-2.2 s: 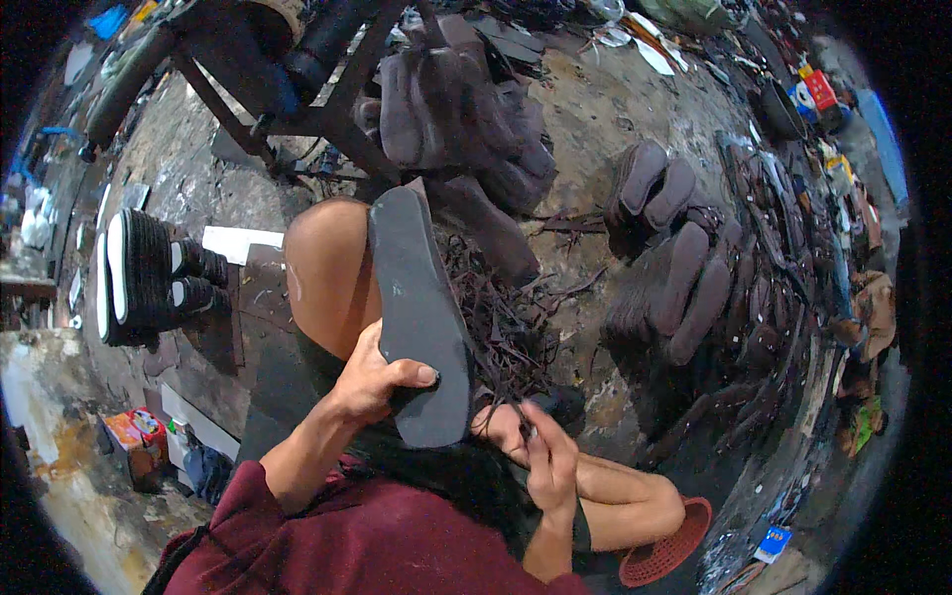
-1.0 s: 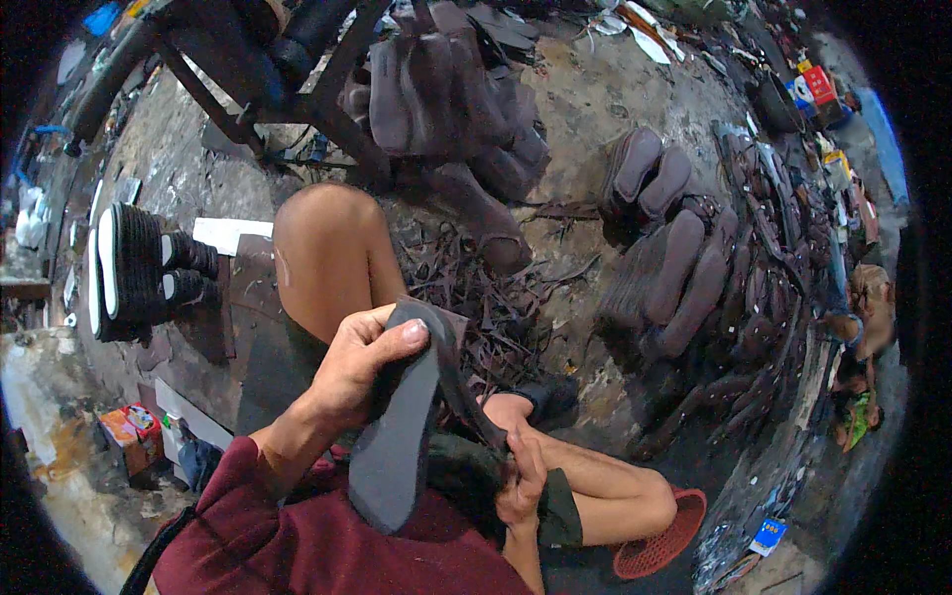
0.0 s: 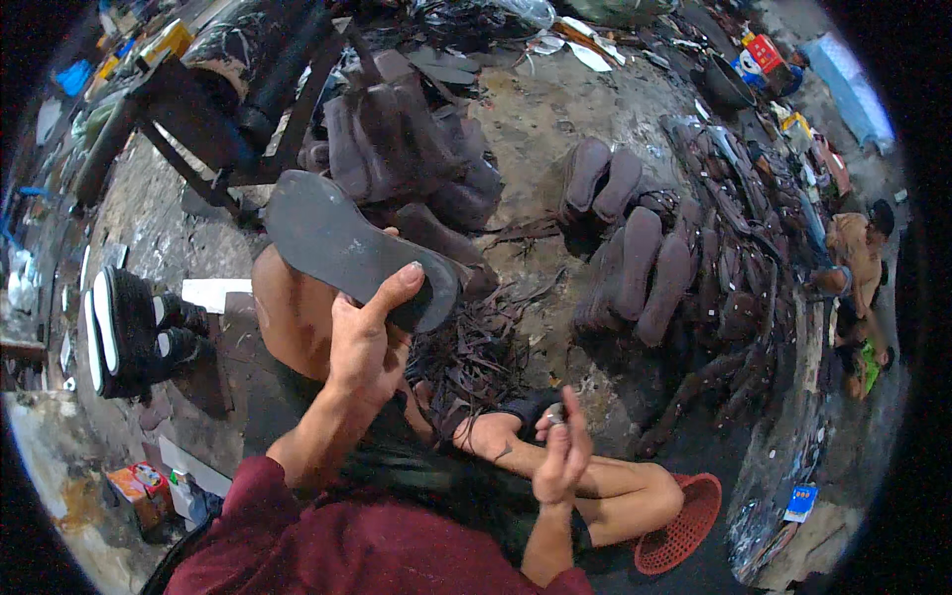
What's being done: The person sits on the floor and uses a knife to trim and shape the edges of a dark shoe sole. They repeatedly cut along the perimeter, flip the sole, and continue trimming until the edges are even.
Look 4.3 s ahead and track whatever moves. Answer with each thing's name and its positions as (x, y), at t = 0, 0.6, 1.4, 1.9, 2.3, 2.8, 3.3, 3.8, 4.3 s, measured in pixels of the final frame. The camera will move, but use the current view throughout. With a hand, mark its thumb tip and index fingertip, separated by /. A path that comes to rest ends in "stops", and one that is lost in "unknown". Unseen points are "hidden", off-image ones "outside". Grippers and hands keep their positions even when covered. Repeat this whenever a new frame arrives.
long curved knife with wooden handle: (553, 412) (471, 388) (573, 311) (717, 355) (707, 327) (610, 315) (441, 418) (425, 373) (437, 409)
dark shoe sole: (361, 253) (383, 297) (483, 261) (675, 294) (667, 285) stops
dark shoe sole: (443, 242) (443, 242) (443, 242) (443, 242) (506, 246) (645, 307) (321, 401) (389, 446) (408, 468)
left hand: (411, 269)/(386, 240) (415, 337)/(423, 323) (470, 333)/(456, 291) (458, 241)/(471, 214) (456, 259)/(483, 219) (511, 258)/(508, 248) (355, 340)/(371, 332) (415, 408)/(415, 381) (436, 443)/(439, 411)
right hand: (558, 424)/(563, 391) (513, 437)/(513, 410) (486, 377)/(508, 347) (660, 348)/(666, 345) (667, 333)/(673, 331) (527, 376)/(535, 360) (504, 479)/(499, 458) (522, 435)/(512, 407) (551, 455)/(541, 427)

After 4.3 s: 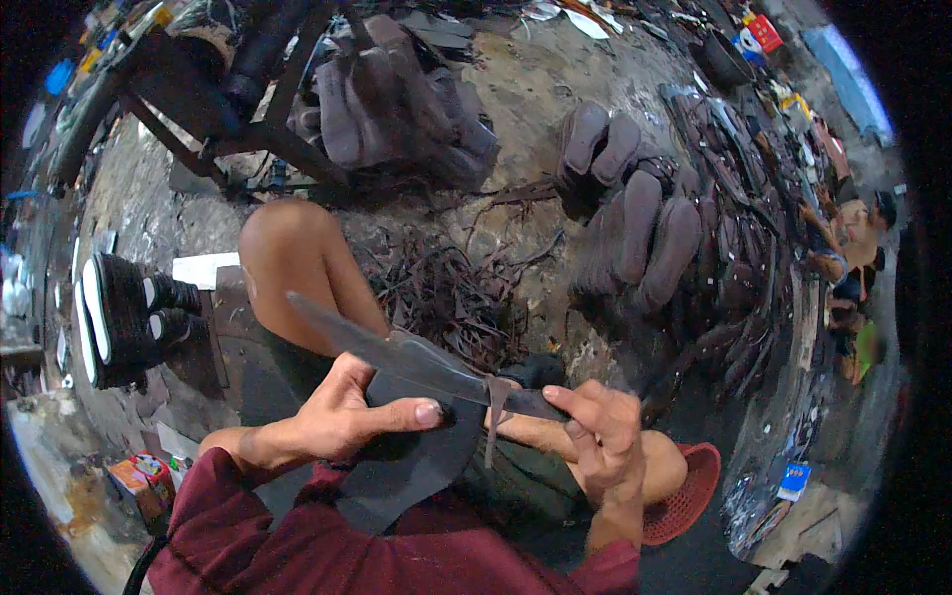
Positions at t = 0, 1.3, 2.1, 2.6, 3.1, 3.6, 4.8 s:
long curved knife with wooden handle: (439, 375) (385, 257) (401, 275) (394, 233) (447, 399) (417, 384) (470, 375)
dark shoe sole: (412, 439) (374, 280) (338, 274) (350, 293) (356, 386) (420, 443) (379, 256)
left hand: (440, 411)/(442, 376) (400, 332)/(395, 305) (361, 314)/(363, 291) (368, 338)/(367, 295) (381, 331)/(399, 334) (458, 420)/(464, 394) (402, 298)/(406, 271)
right hand: (557, 422)/(548, 392) (474, 349)/(462, 314) (449, 342)/(441, 310) (412, 275)/(405, 228) (498, 435)/(497, 414) (541, 418)/(527, 381) (515, 435)/(517, 407)

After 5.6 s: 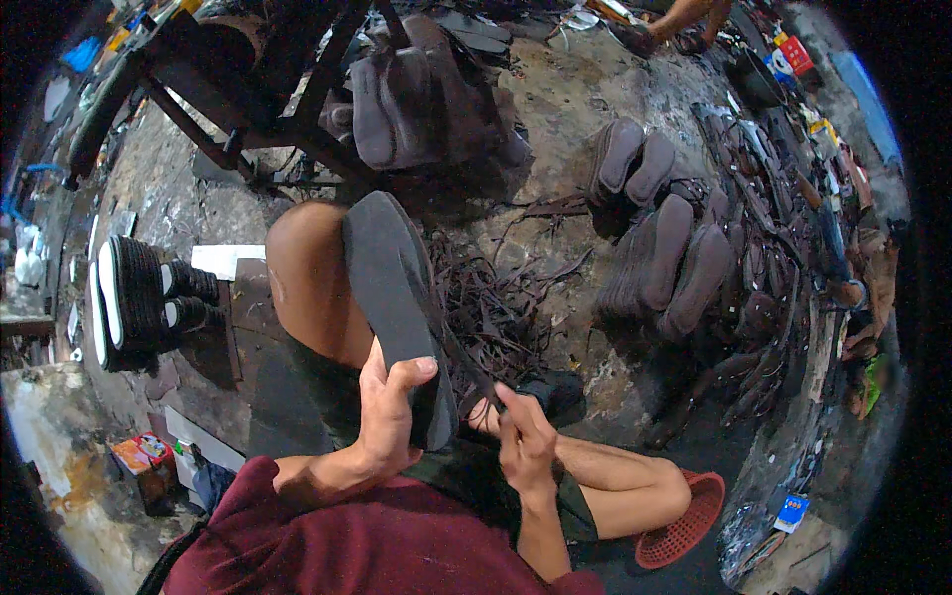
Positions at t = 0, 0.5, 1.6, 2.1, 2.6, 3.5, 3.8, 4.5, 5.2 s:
long curved knife with wooden handle: (458, 354) (406, 226) (672, 238) (616, 175) (418, 97) (686, 330) (612, 307) (626, 280) (532, 461)
dark shoe sole: (399, 312) (401, 319) (671, 238) (669, 247) stops
dark shoe sole with orange fleck: (416, 106) (416, 106) (416, 106) (416, 106) (412, 101) (560, 393) (522, 382) (538, 430) (421, 262)
dark shoe sole: (372, 113) (372, 113) (372, 113) (372, 113) (373, 110) (571, 366) (548, 354) (554, 371) (501, 254)
left hand: (420, 358)/(423, 330) (435, 376)/(419, 325) (500, 264)/(502, 260) (487, 260)/(480, 248) (448, 248)/(440, 230) (523, 313)/(537, 287) (522, 392)/(520, 343) (488, 361)/(516, 302) (430, 271)/(428, 261)
right hand: (505, 416)/(500, 388) (465, 290)/(458, 248) (643, 273)/(668, 278) (576, 231)/(586, 224) (415, 150)/(430, 139) (658, 331)/(647, 331) (569, 355)/(578, 342) (605, 336)/(612, 309) (534, 466)/(541, 438)

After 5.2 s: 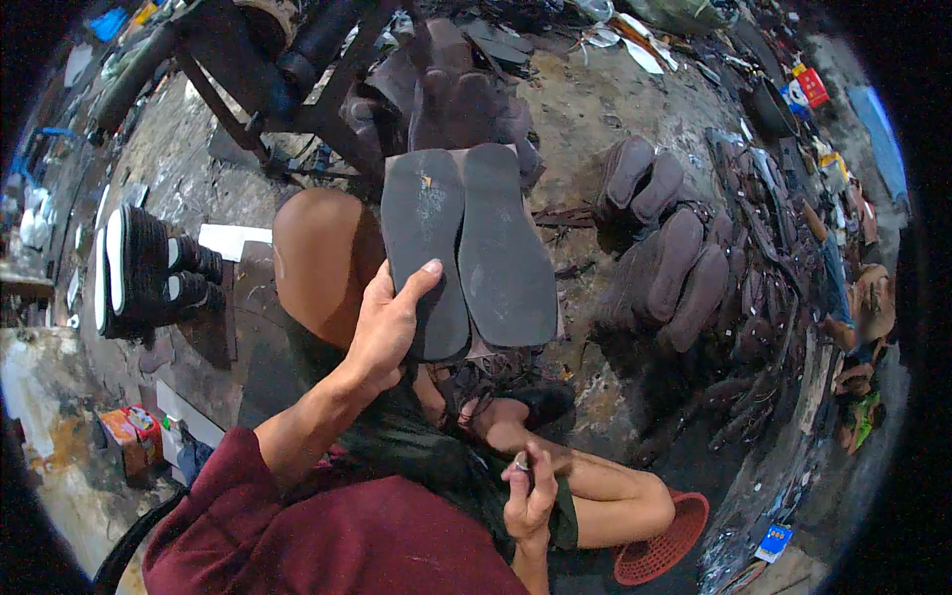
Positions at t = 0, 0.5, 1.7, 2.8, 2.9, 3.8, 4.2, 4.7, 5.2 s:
long curved knife with wooden handle: (519, 463) (493, 436) (462, 341) (620, 347) (595, 378) (535, 342) (525, 340) (547, 353) (529, 316)
dark shoe sole with orange fleck: (425, 250) (408, 274) (395, 255) (474, 234) (482, 238) (506, 249) (498, 259) (493, 264) (477, 293)
dark shoe sole: (503, 248) (485, 266) (482, 256) hidden hidden hidden hidden hidden (485, 234)
left hand: (433, 264)/(432, 255) (421, 284)/(409, 263) (416, 290)/(404, 266) (487, 239)/(484, 229) (484, 238)/(485, 230) (488, 230)/(493, 226) (492, 253)/(494, 246) (478, 258)/(496, 258) (462, 288)/(471, 287)
right hand: (520, 468)/(529, 441) (505, 476)/(508, 452) (434, 312)/(445, 296) (567, 397)/(595, 368) (554, 416)/(589, 387) (514, 425)/(533, 406) (510, 415)/(533, 389) (538, 444)/(555, 414) (531, 419)/(552, 389)

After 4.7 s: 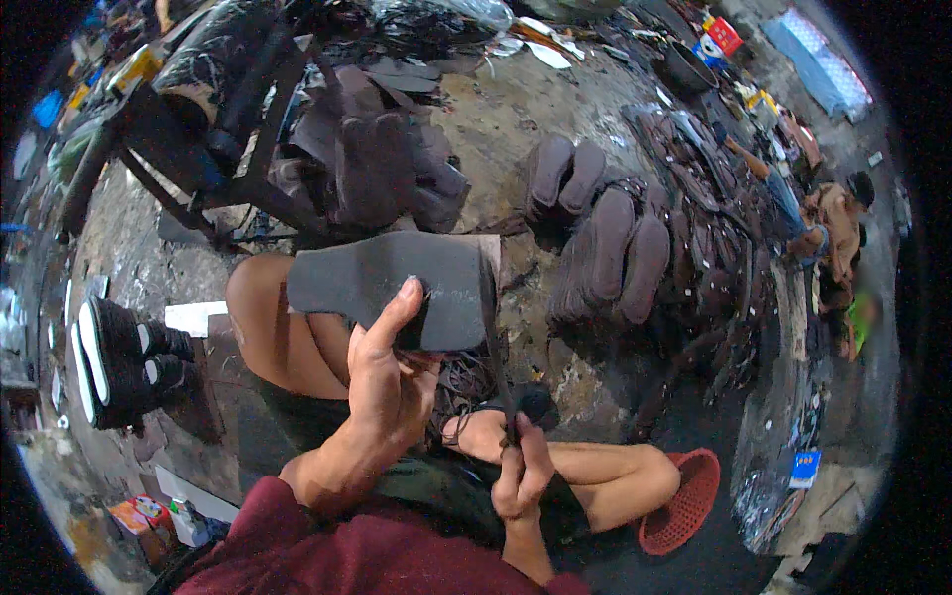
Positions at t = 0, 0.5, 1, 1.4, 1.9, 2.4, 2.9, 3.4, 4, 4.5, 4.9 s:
long curved knife with wooden handle: (497, 357) (471, 327) (394, 346) (425, 358) (381, 360) (348, 319) (442, 416) (370, 405) (473, 361) (375, 347) (564, 278)
dark shoe sole with orange fleck: (391, 286) (390, 313) (366, 357) (336, 369) (330, 378) (356, 409) (354, 431) (382, 471) (367, 273) (337, 311) (361, 250)
left hand: (402, 285)/(420, 282) (397, 315)/(408, 313) (380, 389)/(374, 369) (351, 366)/(351, 350) (353, 378)/(350, 359) (338, 335)/(353, 333) (402, 400)/(409, 389) (457, 446)/(457, 427) (402, 294)/(417, 298) (368, 370)/(363, 354) (386, 335)/(348, 271)
right hand: (512, 442)/(518, 410) (498, 421)/(509, 388) (475, 433)/(464, 392) (468, 422)/(457, 391) (442, 414)/(426, 385) (407, 386)/(395, 347) (505, 464)/(493, 436) (490, 422)/(456, 389) (487, 437)/(497, 406) (448, 414)/(433, 379) (534, 351)/(544, 332)

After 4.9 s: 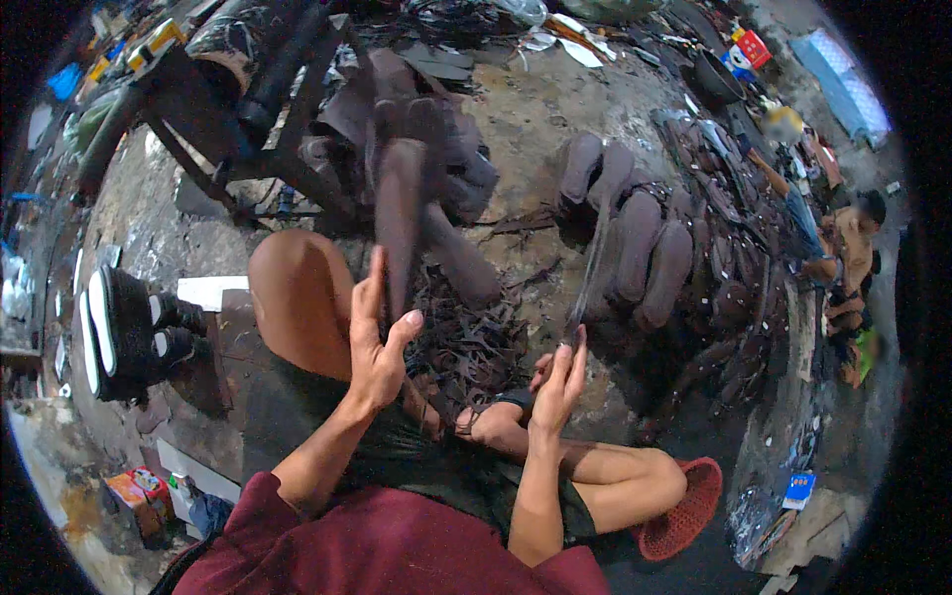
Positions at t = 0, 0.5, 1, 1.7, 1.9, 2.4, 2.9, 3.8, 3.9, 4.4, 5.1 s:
long curved knife with wooden handle: (591, 275) (659, 324) (716, 316) (484, 259) (523, 252) (452, 389) (418, 344) (444, 405) (450, 417) (435, 373) (537, 322)
dark shoe sole with orange fleck: (399, 231) (587, 268) (676, 269) (666, 264) stops
dark shoe sole: (458, 257) (458, 257) (458, 257) (453, 244) (443, 248) (380, 318) (367, 324) (379, 405) (385, 407) (421, 429) (445, 237)
left hand: (413, 320)/(378, 251) (511, 303)/(504, 268) (485, 292)/(480, 278) (441, 276)/(421, 266) (475, 268)/(456, 273) (383, 304)/(383, 291) (378, 314)/(375, 305) (391, 335)/(407, 335) (394, 342)/(411, 342) (458, 411)/(459, 389) (478, 268)/(486, 261)
right hand: (556, 346)/(567, 328) (589, 339)/(594, 335) (678, 319)/(680, 319) (463, 284)/(488, 269) (474, 313)/(491, 314) (512, 457)/(507, 432) (462, 404)/(456, 381) (486, 452)/(484, 423) (492, 470)/(489, 442) (538, 430)/(525, 394) (540, 347)/(568, 305)

